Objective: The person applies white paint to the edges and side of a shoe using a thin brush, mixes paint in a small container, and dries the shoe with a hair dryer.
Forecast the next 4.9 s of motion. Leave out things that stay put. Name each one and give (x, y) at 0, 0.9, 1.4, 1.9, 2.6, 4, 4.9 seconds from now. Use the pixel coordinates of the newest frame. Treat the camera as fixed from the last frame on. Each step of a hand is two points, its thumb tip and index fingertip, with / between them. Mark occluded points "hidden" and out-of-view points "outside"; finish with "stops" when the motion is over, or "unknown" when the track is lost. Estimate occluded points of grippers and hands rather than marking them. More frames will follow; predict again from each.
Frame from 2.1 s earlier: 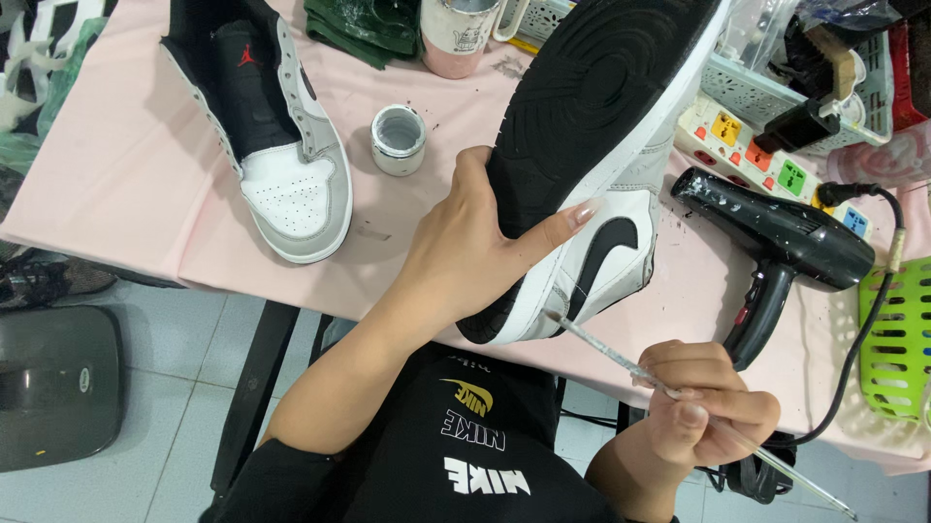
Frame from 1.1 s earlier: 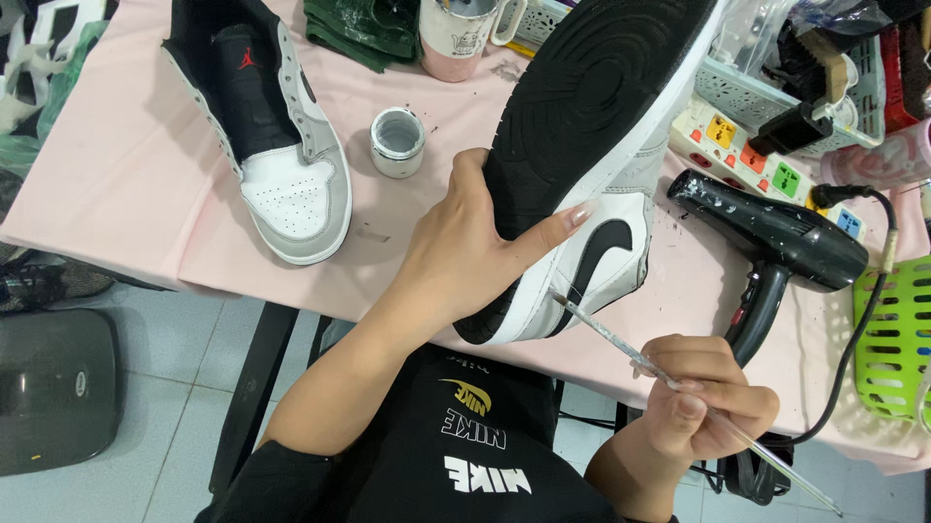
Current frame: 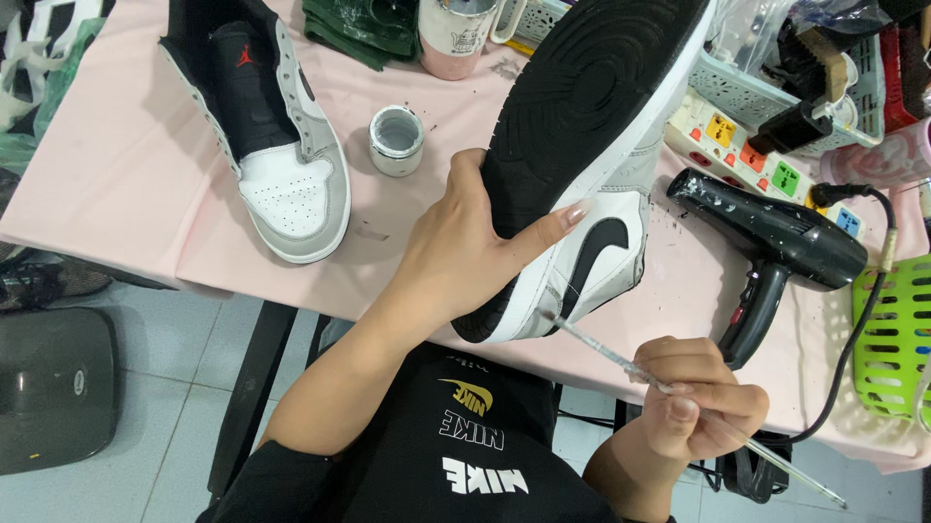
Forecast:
grey and white sneaker: (582, 160) (574, 154) (445, 127) (363, 182) (357, 195) (366, 149) (409, 152)
thin paintbrush: (689, 404) (808, 398) (815, 376) (771, 387) (698, 402) (684, 301) (684, 301)
black hair dryer: (778, 243) (778, 243) (778, 243) (778, 243) (778, 243) (778, 243) (825, 252)
left hand: (570, 226)/(482, 169) (536, 180)/(498, 174) (480, 193)/(436, 173) (434, 234)/(412, 200) (421, 250)/(411, 216) (437, 207)/(395, 190) (489, 206)/(407, 192)
right hand: (678, 397)/(694, 387) (839, 414)/(804, 396) (812, 388)/(781, 368) (723, 355)/(729, 355) (660, 349)/(687, 359) (592, 289)/(574, 247) (754, 310)/(777, 305)

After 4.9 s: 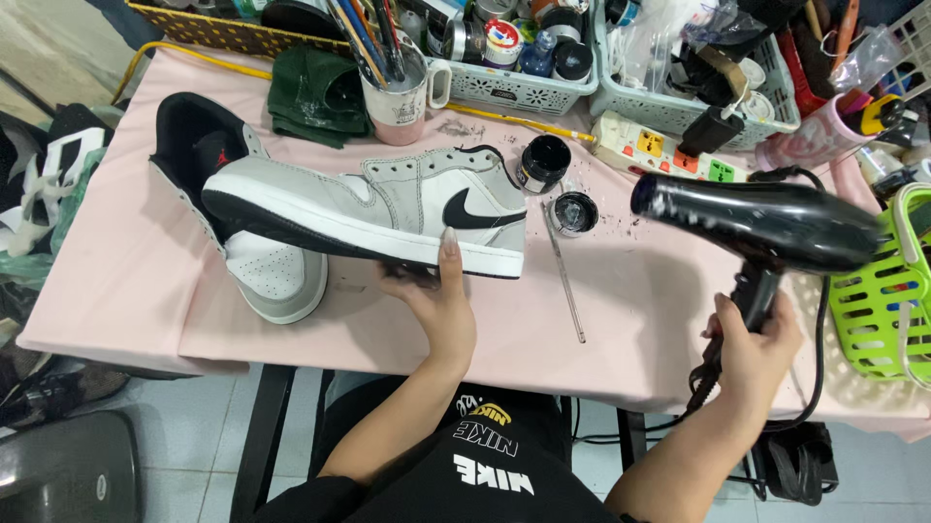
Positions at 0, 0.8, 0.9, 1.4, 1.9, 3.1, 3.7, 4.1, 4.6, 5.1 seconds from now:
grey and white sneaker: (378, 211) (373, 210) (375, 211) (371, 210) (367, 213) (357, 217) (362, 223) (379, 231) (366, 227) (395, 214)
black hair dryer: (764, 232) (736, 267) (735, 267) (742, 268) (730, 278) (730, 280) (757, 244) (755, 228) (726, 236) (726, 236)
left hand: (452, 244)/(384, 244) (445, 242)/(384, 247) (447, 242)/(383, 246) (437, 243)/(383, 244) (430, 248)/(379, 250) (429, 249)/(375, 251) (405, 258)/(384, 247) (399, 263)/(404, 238) (415, 264)/(395, 250) (462, 265)/(399, 250)
right hand: (721, 297)/(742, 289) (700, 315)/(727, 307) (696, 314)/(722, 309) (711, 319)/(740, 310) (678, 309)/(730, 305) (678, 312)/(727, 307) (728, 297)/(771, 288) (722, 281)/(733, 289) (705, 264)/(743, 238) (523, 277)/(550, 206)

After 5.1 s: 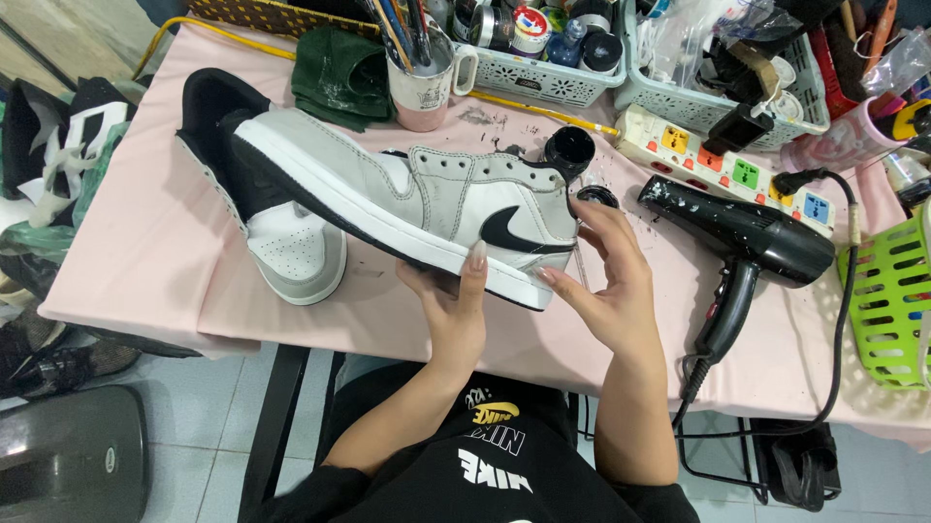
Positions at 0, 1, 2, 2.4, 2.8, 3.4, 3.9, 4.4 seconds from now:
grey and white sneaker: (415, 203) (483, 203) (503, 222) (494, 203) (489, 206) (502, 247) (532, 237) (496, 276)
left hand: (479, 258)/(415, 240) (462, 235)/(473, 218) (456, 228)/(493, 252) (429, 222)/(484, 211) (442, 223)/(507, 220) (451, 243)/(493, 247) (428, 213)/(469, 208) (442, 199)/(454, 161)
right hand: (540, 273)/(572, 202) (582, 298)/(593, 266) (500, 315)/(509, 283) (492, 328)/(504, 299) (548, 342)/(578, 322) (551, 269)/(543, 240) (561, 271)/(558, 244) (531, 329)/(541, 245)

